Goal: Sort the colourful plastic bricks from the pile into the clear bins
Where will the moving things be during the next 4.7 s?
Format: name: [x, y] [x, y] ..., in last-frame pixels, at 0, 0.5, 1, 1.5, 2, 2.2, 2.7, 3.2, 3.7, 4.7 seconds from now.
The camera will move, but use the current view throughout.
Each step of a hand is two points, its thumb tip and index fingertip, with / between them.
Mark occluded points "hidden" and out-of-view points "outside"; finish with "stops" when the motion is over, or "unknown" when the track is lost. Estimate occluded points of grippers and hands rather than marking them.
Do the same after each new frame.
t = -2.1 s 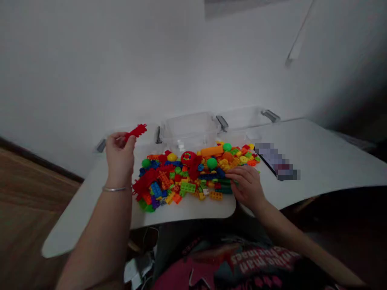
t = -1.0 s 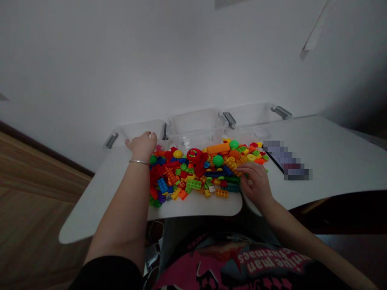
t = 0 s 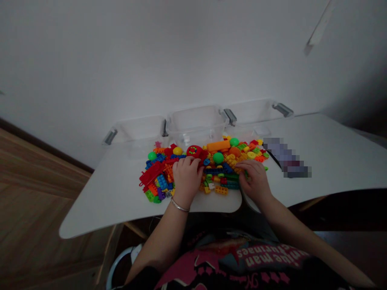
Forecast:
red ridged toy piece: [203, 157] [201, 156] [196, 153] [138, 122] [149, 134] [150, 135] [158, 145] stops
left hand: [202, 167]/[201, 161] [200, 165]/[202, 161] [194, 160]/[191, 150] [144, 133]/[138, 128] [153, 133]/[151, 133] [155, 133]/[151, 135] [150, 132]/[149, 134] [154, 139]/[156, 134] [170, 154]/[165, 149] [170, 152]/[167, 146]

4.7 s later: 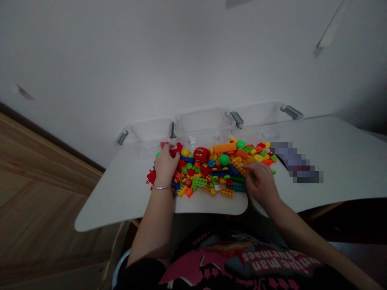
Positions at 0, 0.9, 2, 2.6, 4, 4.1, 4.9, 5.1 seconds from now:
red giraffe-shaped toy piece: [176, 149] [146, 120] [163, 145] [163, 145] [163, 145] [163, 145] hidden hidden
red notched toy piece: [181, 164] [181, 164] [181, 164] [178, 163] [145, 126] [147, 125] [165, 145] [165, 145]
left hand: [178, 152]/[175, 147] [148, 129]/[142, 126] [149, 135]/[149, 132] [179, 165]/[175, 158] [150, 130]/[143, 125] [152, 131]/[146, 127] [157, 135]/[156, 136] [164, 140]/[157, 127]

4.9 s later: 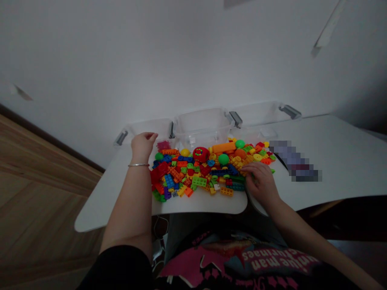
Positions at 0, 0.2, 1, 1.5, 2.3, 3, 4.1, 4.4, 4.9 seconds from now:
left hand: [156, 135]/[155, 136] [163, 140]/[155, 127] [193, 174]/[191, 166] [190, 170]/[190, 164] [207, 179]/[205, 170] [207, 181]/[207, 170] [206, 182]/[204, 168] stops
right hand: [247, 174]/[241, 172] [248, 174]/[241, 171] [247, 174]/[241, 172] [247, 174]/[241, 172] [243, 174]/[236, 171] [227, 166]/[221, 159] [251, 121]/[253, 124] [256, 119]/[253, 117] [242, 153]/[241, 147]

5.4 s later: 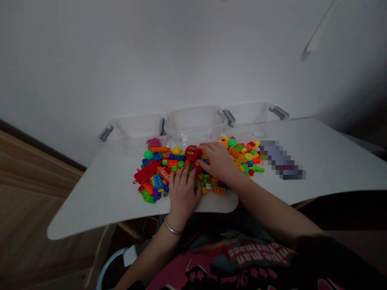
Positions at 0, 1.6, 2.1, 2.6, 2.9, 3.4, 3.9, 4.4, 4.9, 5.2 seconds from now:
red round toy with coloured beads: [193, 152] [252, 105] [245, 120] [246, 134] stops
left hand: [198, 182]/[195, 169] [198, 182]/[196, 168] [198, 182]/[197, 169] [198, 183]/[196, 169] [198, 183]/[196, 169] [199, 183]/[198, 169] [194, 177]/[190, 162] [173, 159]/[171, 151] [173, 161]/[173, 155] [175, 161]/[175, 154]
right hand: [199, 160]/[196, 148] [249, 110]/[258, 96] [242, 123]/[248, 116] unknown

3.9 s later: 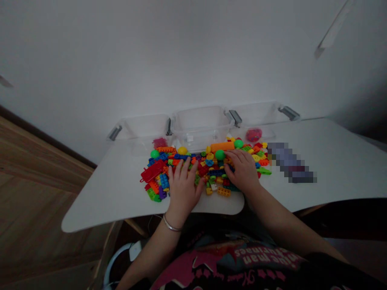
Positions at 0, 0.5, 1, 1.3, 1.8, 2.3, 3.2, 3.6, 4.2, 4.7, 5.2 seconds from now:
blue animal-shaped toy piece: [183, 157] [183, 157] [184, 158] [185, 159] [185, 155] [130, 125] [139, 153] stops
left hand: [200, 177]/[196, 162] [179, 159]/[177, 151] [179, 160]/[179, 154] [181, 161]/[181, 154] [181, 158]/[176, 154] [133, 130]/[121, 129] [145, 138]/[145, 134] [171, 174]/[166, 163] [174, 183]/[171, 168] [174, 180]/[173, 167] [172, 176]/[171, 164]
right hand: [226, 164]/[224, 153] [228, 165]/[224, 157] [229, 164]/[224, 158] [229, 164]/[224, 159] stops

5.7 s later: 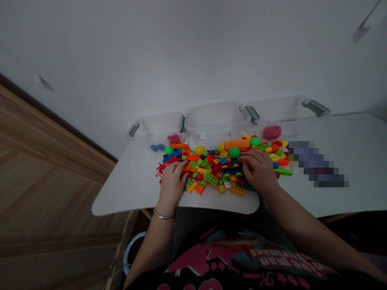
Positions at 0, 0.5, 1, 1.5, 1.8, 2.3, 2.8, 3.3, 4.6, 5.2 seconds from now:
orange ridged toy piece: [186, 169] [182, 161] [156, 127] [164, 140] [164, 140] [164, 140] [164, 140] [164, 140] [164, 140] hidden
long orange notched toy piece: [180, 147] [180, 147] [180, 147] [180, 147] [180, 147] [180, 147] [186, 147] [183, 144] [160, 132] hidden
left hand: [186, 172]/[188, 162] [181, 162]/[181, 159] [156, 128]/[155, 122] [161, 130]/[161, 130] [165, 135]/[166, 130] [181, 146]/[182, 145] [182, 145]/[182, 146] [181, 148]/[182, 148] [162, 131]/[159, 132] [168, 128]/[165, 121]

